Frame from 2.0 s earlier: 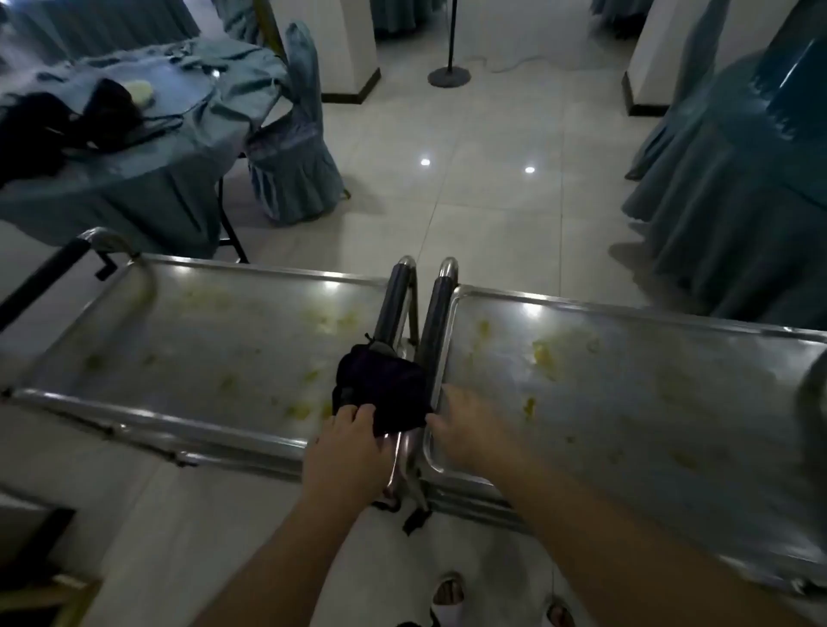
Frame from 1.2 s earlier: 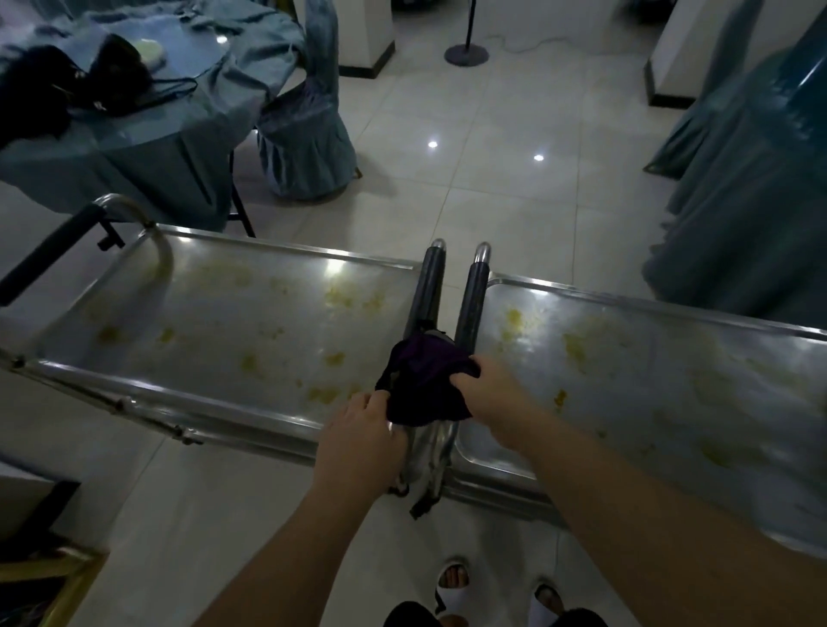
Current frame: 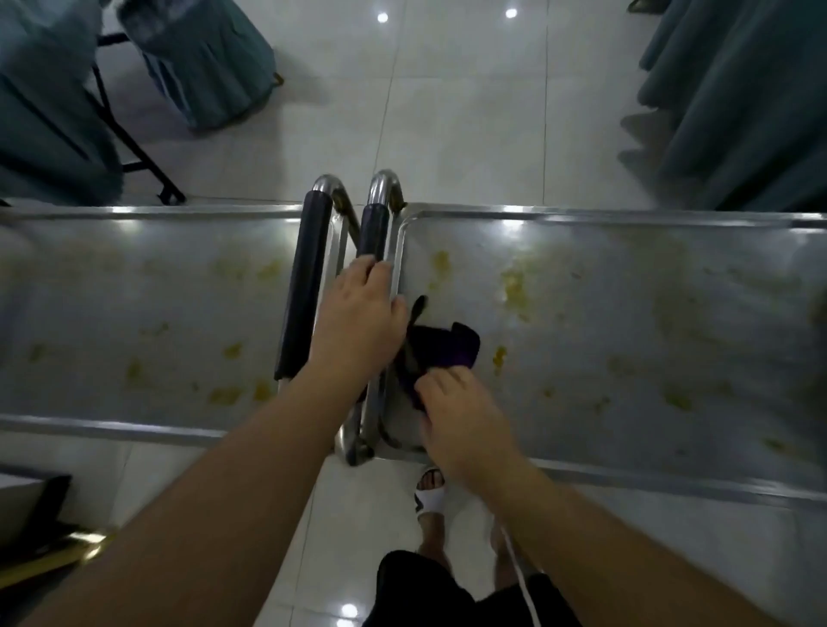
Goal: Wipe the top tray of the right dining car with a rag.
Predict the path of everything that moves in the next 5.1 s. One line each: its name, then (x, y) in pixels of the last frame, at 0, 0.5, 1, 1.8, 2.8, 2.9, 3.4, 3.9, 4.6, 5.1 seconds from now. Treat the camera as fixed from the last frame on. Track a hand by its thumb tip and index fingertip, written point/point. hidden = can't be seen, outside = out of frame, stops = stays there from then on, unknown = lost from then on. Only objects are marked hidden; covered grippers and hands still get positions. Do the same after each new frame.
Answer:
dark purple rag: (439, 356) (421, 380) (440, 228) (476, 409) (505, 250) (512, 285) (559, 400) (563, 240) (615, 419) (637, 251)
left hand: (397, 296)/(387, 264) (399, 291)/(380, 250) (397, 293)/(380, 254) (401, 293)/(383, 251) (408, 275)/(389, 236) (409, 274)/(389, 236) (414, 273)/(391, 238) (407, 272)/(386, 236) (410, 273)/(390, 240) (403, 274)/(388, 239)
right hand: (430, 420)/(425, 399) (377, 417)/(381, 375) (403, 239)/(414, 209) (443, 440)/(456, 397) (469, 263)/(482, 235) (476, 299)/(489, 269) (523, 425)/(534, 382) (526, 248)/(540, 220) (577, 447)/(591, 405) (598, 257)/(612, 229)

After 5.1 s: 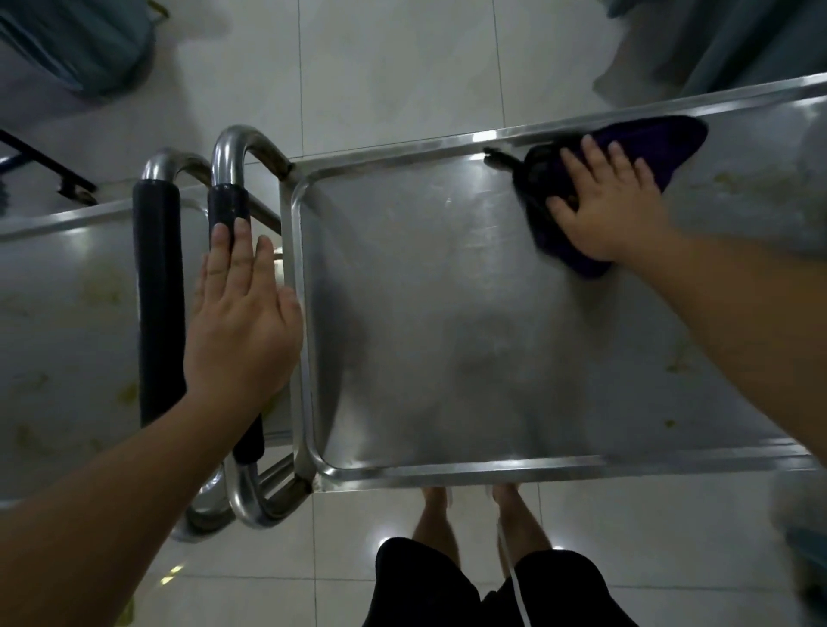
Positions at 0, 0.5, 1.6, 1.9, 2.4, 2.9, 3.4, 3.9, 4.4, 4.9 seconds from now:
dark purple rag: (602, 181) (628, 352) (643, 416) (497, 369) (440, 326) (486, 289) (457, 257) (501, 181) (371, 250) (394, 185)
right hand: (553, 197)/(569, 152) (590, 383)/(600, 335) (584, 418)/(622, 381) (444, 367)/(476, 326) (402, 351)/(409, 302) (429, 284)/(467, 249) (418, 281)/(426, 236) (448, 174)/(490, 139) (335, 279)/(333, 234) (345, 201)/(357, 158)

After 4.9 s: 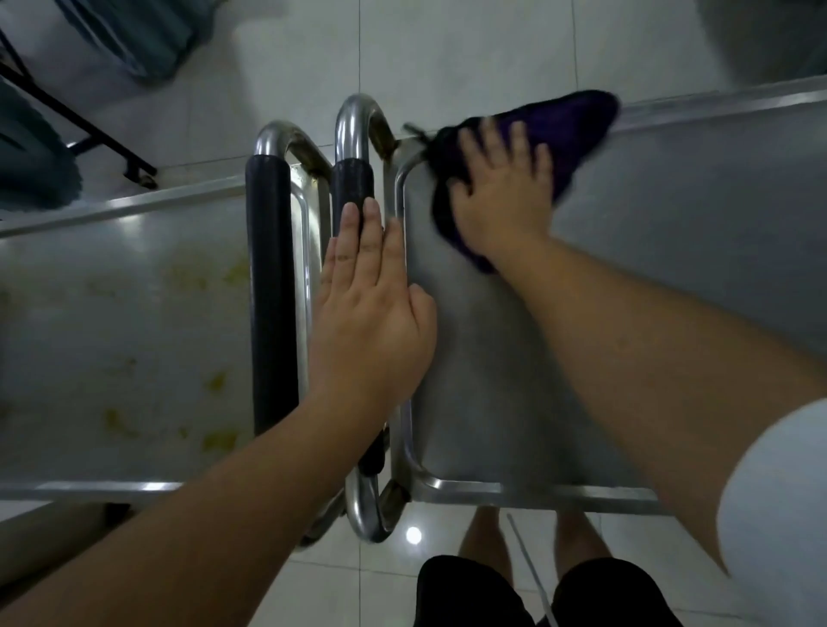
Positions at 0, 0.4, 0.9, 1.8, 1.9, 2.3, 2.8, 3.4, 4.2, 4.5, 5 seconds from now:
dark purple rag: (512, 165) (477, 351) (695, 440) (737, 434) (786, 437) outside outside outside outside outside outside
left hand: (410, 278)/(383, 212) (412, 275)/(381, 208) (420, 274)/(403, 208) (564, 361)/(546, 317) (622, 374)/(597, 330) (763, 365)/(731, 306) (719, 332)/(687, 277) (707, 335)/(676, 278) stops
right hand: (456, 183)/(470, 136) (433, 398)/(424, 349) (635, 467)/(639, 405) (678, 467)/(686, 403) (722, 469)/(726, 406) outside outside outside outside (777, 315)/(770, 250) outside

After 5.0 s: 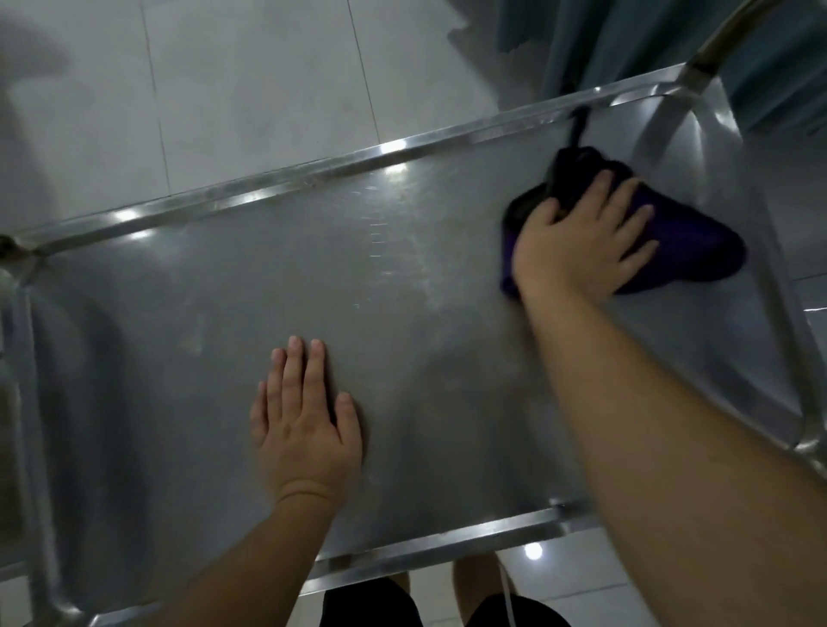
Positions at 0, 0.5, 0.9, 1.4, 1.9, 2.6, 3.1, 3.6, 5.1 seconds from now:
dark purple rag: (612, 229) (473, 165) (505, 152) (482, 153) (716, 335) (588, 148) (617, 375) (473, 246) (307, 212)
left hand: (336, 396)/(305, 344) (337, 398)/(306, 345) (338, 396)/(305, 344) (337, 396)/(305, 344) (338, 398)/(306, 345) (334, 392)/(302, 340) (338, 398)/(306, 345) (340, 399)/(307, 346) (230, 441)/(206, 383)
right hand: (554, 209)/(605, 178) (439, 209)/(432, 146) (446, 150)/(489, 100) (443, 165)/(458, 105) (667, 352)/(695, 293) (528, 159)/(553, 99) (565, 411)/(577, 344) (422, 276)/(434, 217) (258, 230)/(276, 171)

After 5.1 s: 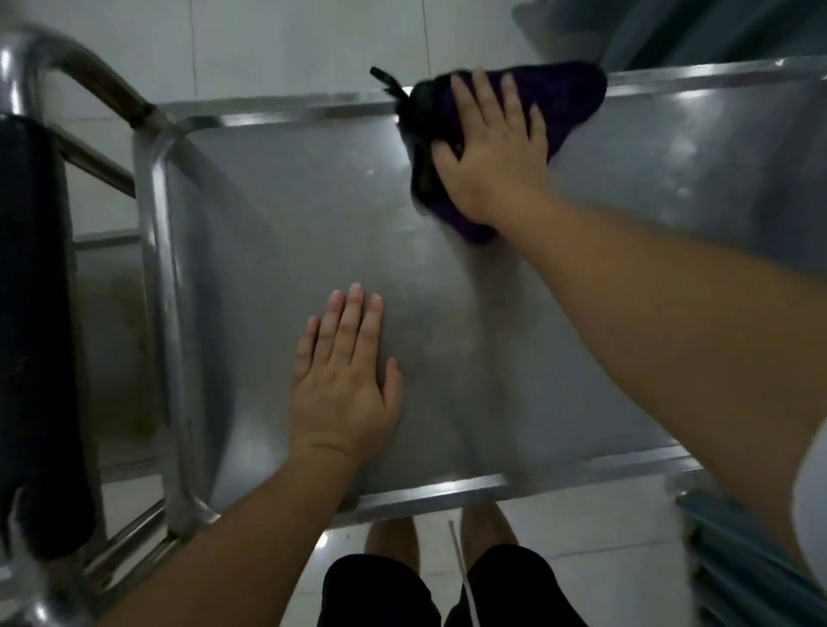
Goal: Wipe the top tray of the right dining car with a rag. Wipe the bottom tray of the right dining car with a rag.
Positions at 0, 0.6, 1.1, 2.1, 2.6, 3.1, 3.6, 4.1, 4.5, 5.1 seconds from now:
dark purple rag: (491, 136) (513, 432) (512, 485) outside outside outside (390, 528) (325, 433) (318, 418) (509, 389)
left hand: (384, 358)/(363, 297) (389, 363)/(369, 301) (394, 419)/(378, 359) outside outside outside (295, 557)/(283, 531) (266, 457)/(257, 448) (257, 459)/(257, 466) (255, 453)/(259, 452)
right hand: (441, 145)/(462, 87) (454, 487)/(474, 415) (464, 510)/(477, 480) outside outside outside (369, 520)/(382, 498) (313, 431)/(324, 407) (275, 433)/(269, 401) (486, 383)/(507, 355)

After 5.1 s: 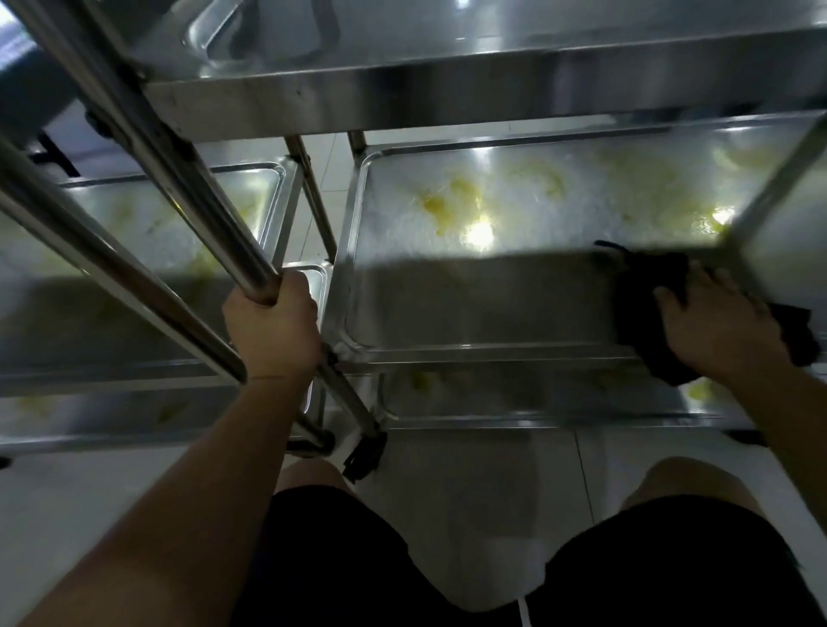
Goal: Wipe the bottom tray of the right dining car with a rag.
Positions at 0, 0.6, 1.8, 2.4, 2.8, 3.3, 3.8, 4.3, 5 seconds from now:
dark purple rag: (698, 317) (382, 289) (382, 324) (603, 328) (622, 329) outside (762, 319) outside outside
left hand: (296, 277)/(301, 285) (295, 273)/(297, 300) (297, 274)/(295, 300) (293, 276)/(306, 290) (429, 403)/(394, 385) (612, 314)/(586, 287) (613, 313)/(577, 273) stops
right hand: (658, 288)/(680, 275) (335, 282)/(339, 247) (325, 329)/(311, 300) (557, 317)/(560, 281) (573, 318)/(571, 280) (795, 292)/(795, 270) (719, 308)/(703, 270) outside outside

